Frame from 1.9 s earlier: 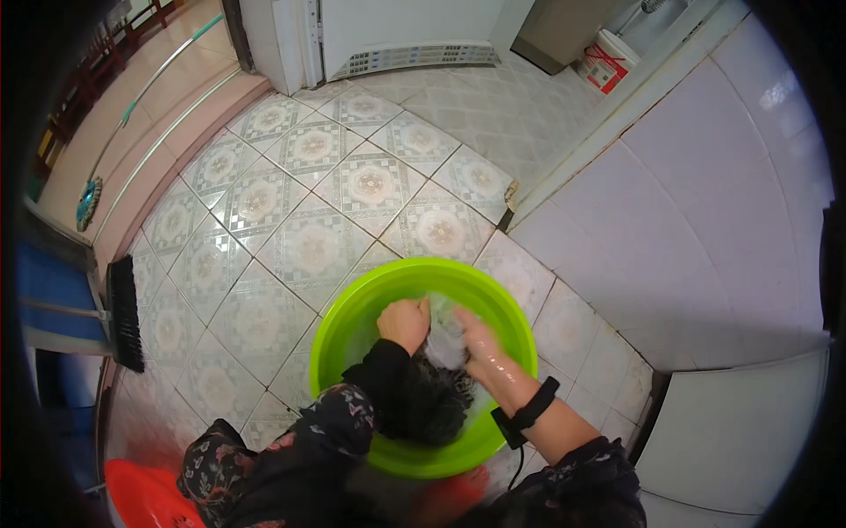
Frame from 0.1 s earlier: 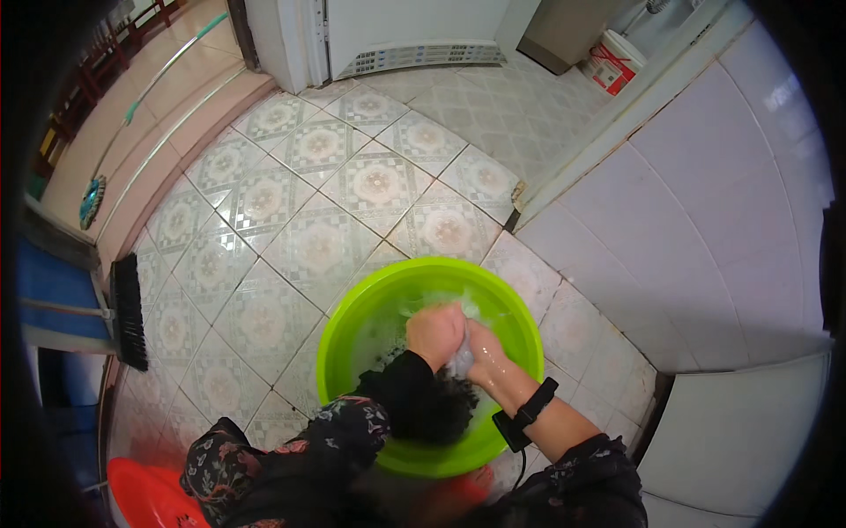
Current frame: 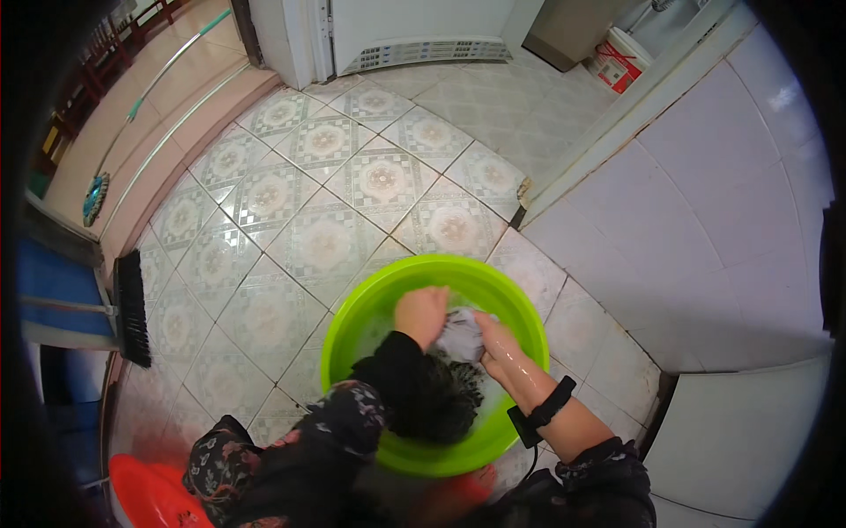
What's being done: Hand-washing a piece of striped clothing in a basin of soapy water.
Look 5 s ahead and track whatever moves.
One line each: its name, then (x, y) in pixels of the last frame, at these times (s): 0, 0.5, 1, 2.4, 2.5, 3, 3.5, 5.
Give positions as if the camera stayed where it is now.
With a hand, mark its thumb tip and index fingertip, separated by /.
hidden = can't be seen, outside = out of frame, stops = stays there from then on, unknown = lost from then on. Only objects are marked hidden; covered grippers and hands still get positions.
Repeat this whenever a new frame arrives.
light lavender garment: (459, 337) (480, 329) (453, 340) (465, 331) (480, 339) (463, 356) (444, 334) (452, 314)
left hand: (449, 294)/(438, 306) (508, 341)/(495, 344) (435, 300)/(431, 306) (457, 315)/(442, 322) (493, 337)/(481, 340) (467, 316)/(458, 322) (442, 289)/(429, 307) (390, 286)/(397, 276)
right hand: (477, 310)/(460, 313) (491, 309)/(465, 318) (467, 319)/(463, 327) (497, 310)/(486, 320) (497, 305)/(469, 313) (467, 321)/(456, 323) (479, 321)/(482, 312) (502, 307)/(503, 298)

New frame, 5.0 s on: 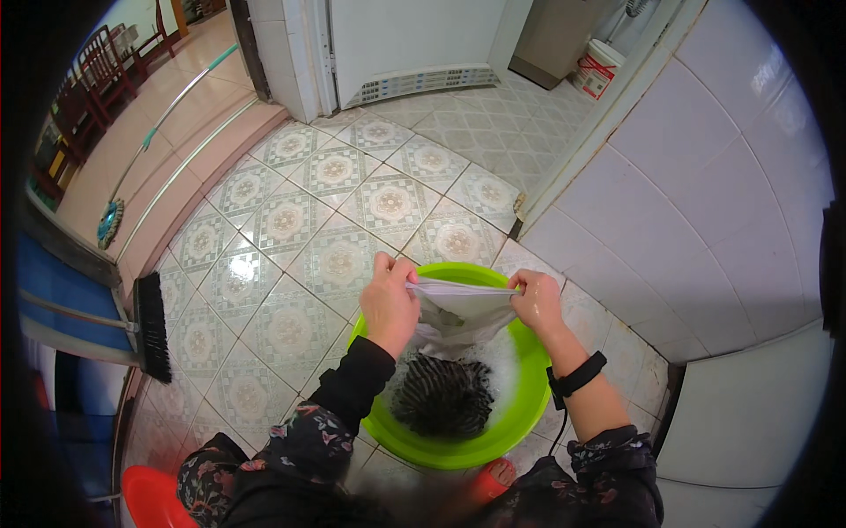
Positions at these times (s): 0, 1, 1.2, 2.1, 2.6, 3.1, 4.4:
light lavender garment: (461, 312) (479, 330) (477, 326) (454, 318) (487, 334) (466, 347) (446, 353)
left hand: (405, 289)/(411, 279) (451, 334)/(442, 295) (439, 324)/(433, 317) (414, 319)/(426, 312) (474, 314)/(471, 315) (466, 313)/(455, 326) (501, 349)/(492, 354)
right hand: (505, 304)/(505, 296) (488, 321)/(471, 318) (513, 312)/(498, 303) (511, 289)/(504, 293) (481, 300)/(474, 315) (489, 315)/(487, 311) (502, 329)/(488, 333)

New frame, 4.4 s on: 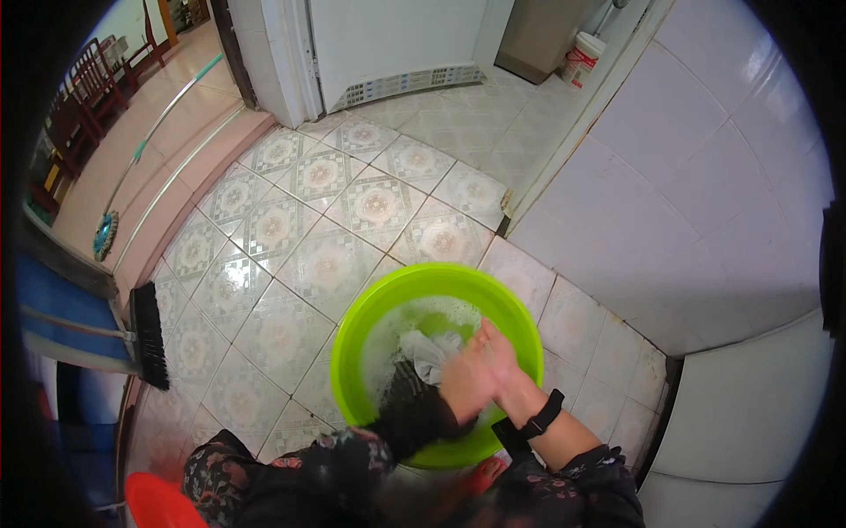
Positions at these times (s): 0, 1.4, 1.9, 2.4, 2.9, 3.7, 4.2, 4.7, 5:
light lavender garment: (434, 354) (455, 367) (469, 325) (459, 336) (489, 348) (488, 351) (457, 335) (485, 344) (472, 356)
left hand: (489, 349)/(481, 354) (457, 323)/(452, 332) (453, 279)/(438, 299) (438, 331)/(428, 317) (500, 336)/(486, 346) (535, 367)/(526, 368) (434, 307)/(422, 314) (537, 364)/(525, 368) (469, 315)/(459, 326)
right hand: (490, 328)/(475, 333) (474, 325)/(465, 337) (503, 292)/(489, 308) (489, 327)/(479, 337) (486, 332)/(469, 333) (505, 318)/(479, 320) (492, 326)/(483, 331) (508, 321)/(481, 326) (477, 333)/(461, 333)

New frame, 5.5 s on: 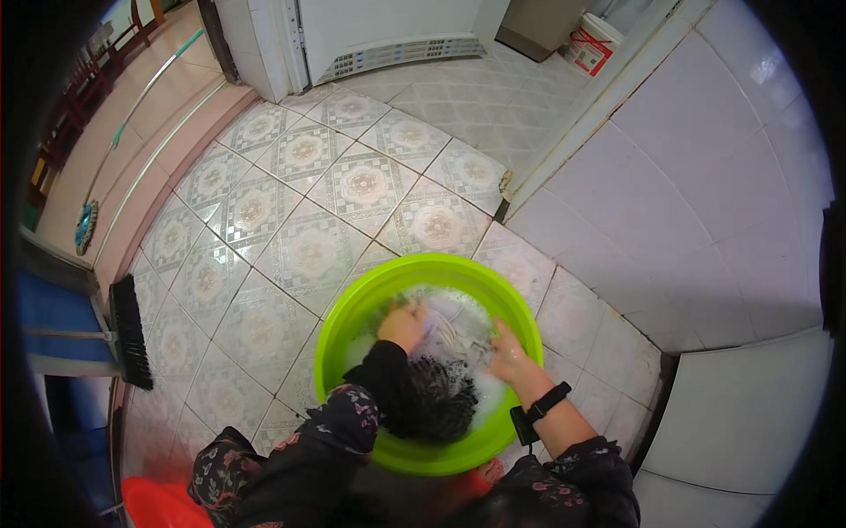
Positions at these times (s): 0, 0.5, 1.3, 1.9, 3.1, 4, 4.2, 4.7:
light lavender garment: (453, 333) (490, 359) (496, 343) (451, 321) (441, 328) (458, 358) (454, 337) (439, 355)
left hand: (427, 305)/(416, 315) (502, 331)/(492, 336) (534, 364)/(519, 363) (429, 314)/(421, 303) (417, 295)/(405, 299) (471, 312)/(473, 314) (464, 308)/(467, 304) (466, 340)/(466, 329)
right hand: (497, 317)/(477, 330) (485, 329)/(466, 326) (482, 332)/(466, 319) (479, 341)/(492, 335) (495, 319)/(487, 324) (476, 309)/(463, 308) (479, 307)/(440, 318) (424, 377)/(414, 368)

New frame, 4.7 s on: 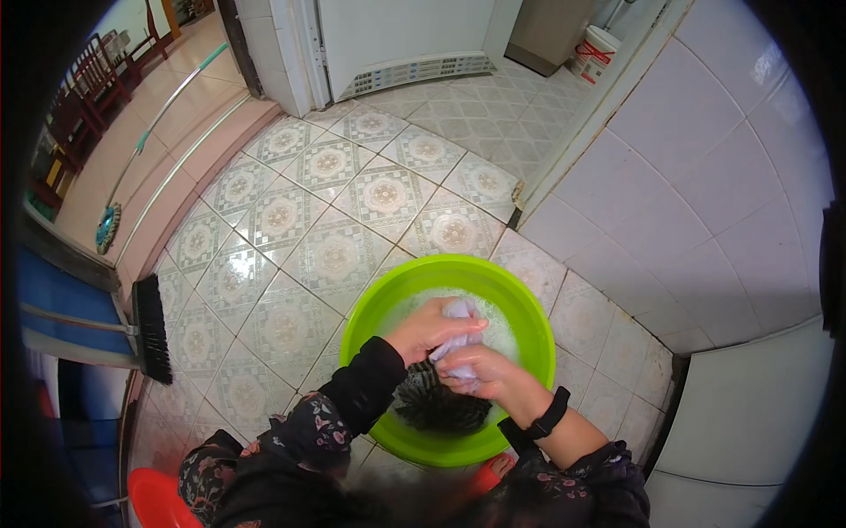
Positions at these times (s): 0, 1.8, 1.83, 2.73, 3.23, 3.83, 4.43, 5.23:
dark striped garment: (438, 400) (452, 341) (452, 342) (460, 365) (449, 343) (450, 348) (445, 368) (465, 352)
left hand: (484, 328)/(483, 320) (441, 340)/(448, 307) (439, 340)/(447, 308) (487, 320)/(483, 325) (410, 343)/(406, 349) (459, 313)/(439, 312) (490, 313)/(477, 330) (544, 354)/(518, 360)
right hand: (444, 364)/(434, 357) (455, 374)/(452, 337) (457, 373)/(453, 337) (491, 320)/(475, 330) (481, 319)/(489, 312) (497, 318)/(489, 331) (492, 323)/(474, 326) (522, 304)/(497, 314)

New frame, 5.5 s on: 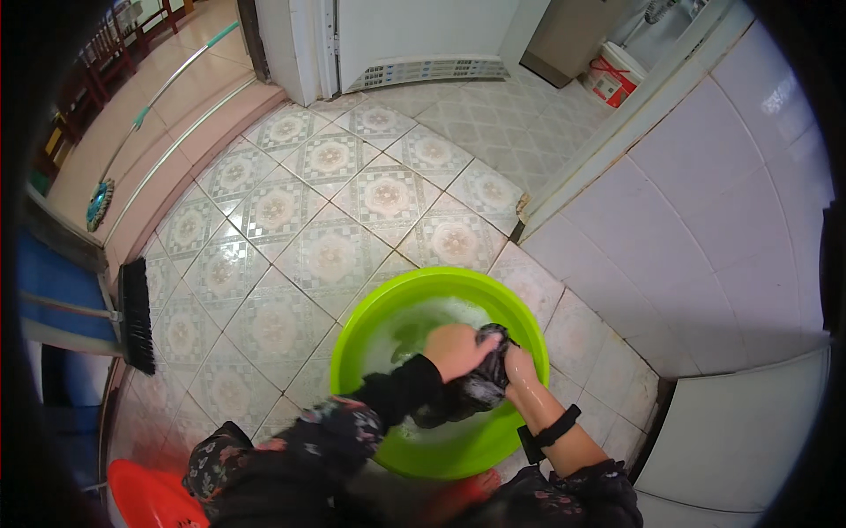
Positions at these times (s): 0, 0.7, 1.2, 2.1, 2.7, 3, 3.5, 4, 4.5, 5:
dark striped garment: (469, 381) (443, 382) (438, 360) (428, 378) (440, 388) (449, 389) (456, 372) (441, 398) (460, 395) (440, 408)
left hand: (497, 339)/(465, 350) (376, 328)/(397, 303) (382, 319)/(392, 309) (384, 320)/(392, 311) (383, 327)/(391, 313) (425, 371)/(435, 335) (470, 342)/(484, 319) (495, 375)/(479, 370) (472, 344)/(463, 349) (444, 391)/(442, 376)
right hand: (505, 334)/(489, 338) (429, 349)/(441, 343) (442, 411)/(435, 365) (443, 421)/(444, 388) (435, 369)/(446, 363) (463, 374)/(476, 371) (495, 374)/(509, 369) (469, 354)/(457, 357) (478, 359)/(477, 373) (457, 376)/(469, 370)

